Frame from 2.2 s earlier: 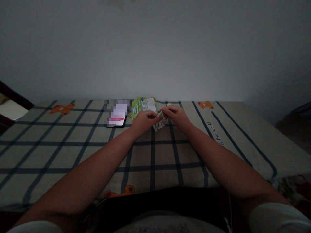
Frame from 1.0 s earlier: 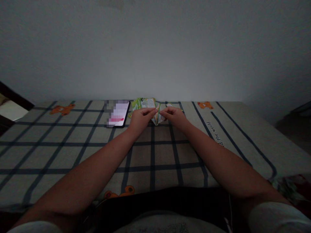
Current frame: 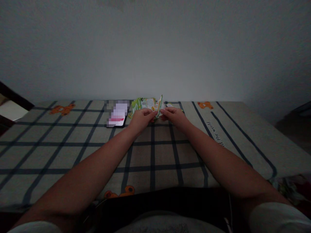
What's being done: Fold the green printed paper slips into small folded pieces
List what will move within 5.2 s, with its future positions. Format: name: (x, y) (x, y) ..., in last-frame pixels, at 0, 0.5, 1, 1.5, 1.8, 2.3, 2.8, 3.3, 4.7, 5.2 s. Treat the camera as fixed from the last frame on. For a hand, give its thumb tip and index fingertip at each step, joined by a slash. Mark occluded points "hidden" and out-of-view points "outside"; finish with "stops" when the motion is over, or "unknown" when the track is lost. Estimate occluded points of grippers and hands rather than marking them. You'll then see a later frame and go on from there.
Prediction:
partly folded green printed paper slip: (159, 108) (159, 107) (159, 107) (158, 108) (159, 109) (158, 114) (155, 109) (157, 109) (154, 113) (155, 115)
left hand: (159, 112)/(156, 118) (160, 114)/(156, 118) (160, 115)/(157, 116) (162, 118)/(160, 114) (163, 118)/(160, 112) (159, 113)/(156, 117) (156, 106)/(153, 110) (157, 110)/(157, 107) (154, 106)/(156, 107) (154, 109)/(155, 111)
right hand: (160, 111)/(161, 116) (161, 112)/(163, 118) (160, 113)/(162, 117) (159, 113)/(162, 118) (161, 110)/(163, 116) (160, 112)/(163, 118) (157, 116)/(158, 118) (158, 117)/(159, 118) stops

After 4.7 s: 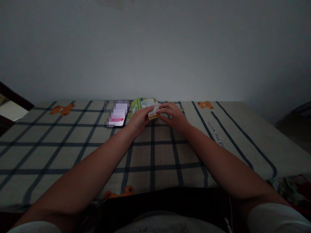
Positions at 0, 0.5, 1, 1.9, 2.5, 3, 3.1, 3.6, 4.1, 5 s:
partly folded green printed paper slip: (154, 113) (154, 115) (156, 115) (159, 118) (157, 112) (157, 116) (157, 116) (159, 113) (158, 111) (159, 114)
left hand: (154, 106)/(156, 107) (154, 109)/(155, 111) (156, 110)/(157, 105) (159, 115)/(159, 115) (158, 110)/(157, 112) (159, 112)/(156, 116) (159, 111)/(158, 115) (159, 110)/(159, 111) (156, 105)/(158, 110) (160, 111)/(158, 112)
right hand: (158, 117)/(156, 114) (158, 119)/(155, 115) (161, 113)/(159, 115) (160, 115)/(160, 117) (162, 110)/(158, 110) (158, 116)/(159, 114) (158, 116)/(159, 115) (160, 112)/(161, 113) stops

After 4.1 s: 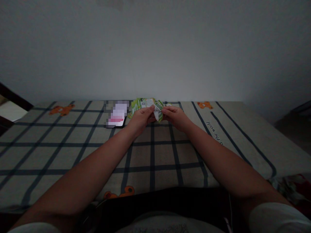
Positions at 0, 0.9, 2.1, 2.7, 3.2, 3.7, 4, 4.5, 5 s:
partly folded green printed paper slip: (158, 111) (159, 114) (159, 114) (159, 117) (156, 121) (154, 122) (155, 119) (157, 119) (157, 120)
left hand: (155, 105)/(158, 110) (160, 111)/(158, 112) (160, 112)/(157, 114) (157, 108)/(158, 113) (157, 111)/(158, 112) (157, 111)/(158, 114) (153, 106)/(157, 110) (159, 111)/(159, 113) (159, 112)/(158, 115)
right hand: (161, 111)/(160, 113) (160, 112)/(159, 112) (162, 109)/(160, 113) (160, 110)/(161, 114) (158, 114)/(159, 119) (157, 115)/(157, 118) (159, 113)/(160, 116) stops

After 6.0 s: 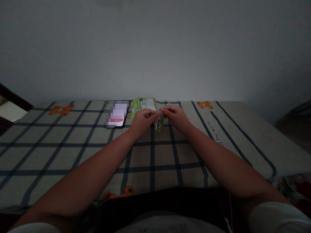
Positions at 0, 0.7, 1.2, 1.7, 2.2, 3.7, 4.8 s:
partly folded green printed paper slip: (159, 121) (159, 120) (159, 120) (159, 118) (158, 117) (158, 114) (157, 112)
left hand: (160, 114)/(159, 117) (160, 113)/(159, 115) (160, 114)/(159, 116) (159, 111)/(159, 112) (158, 111)/(157, 110) (158, 111)/(160, 111) (157, 111)/(157, 106)

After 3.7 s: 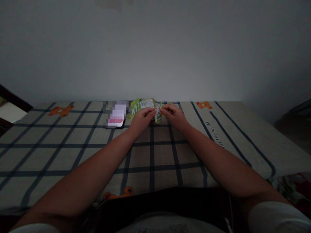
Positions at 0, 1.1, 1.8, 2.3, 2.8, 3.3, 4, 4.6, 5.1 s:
left hand: (158, 112)/(159, 111) (157, 111)/(156, 107) (160, 112)/(157, 111) (156, 110)/(153, 108) (156, 110)/(153, 107) (156, 110)/(152, 107) (154, 109)/(150, 106) (159, 112)/(154, 107) (159, 113)/(155, 105)
right hand: (160, 111)/(161, 112) (158, 111)/(159, 113) (157, 111)/(160, 113) (156, 112)/(158, 120) (156, 113)/(158, 121) (155, 113)/(159, 122) (154, 116)/(156, 122) (159, 111)/(160, 110) (160, 109)/(162, 110)

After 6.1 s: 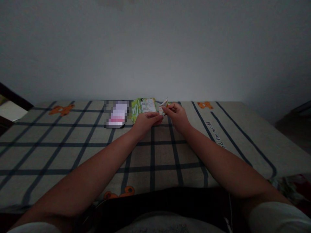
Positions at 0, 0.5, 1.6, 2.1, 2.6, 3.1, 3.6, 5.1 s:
partly folded green printed paper slip: (163, 108) (162, 112) (159, 119) (159, 119) (157, 120) (155, 117) (157, 112) (157, 109)
left hand: (164, 116)/(163, 116) (160, 110)/(159, 109) (161, 111)/(159, 113) (160, 111)/(158, 113) (159, 113)/(158, 114) (158, 109)/(156, 109) (158, 110)/(156, 112) (162, 114)/(156, 115)
right hand: (162, 107)/(168, 110) (161, 110)/(165, 110) (160, 113)/(160, 116) (159, 112)/(161, 117) (158, 114)/(160, 118) (157, 116)/(158, 120) (158, 113)/(157, 113) (159, 114)/(158, 110)

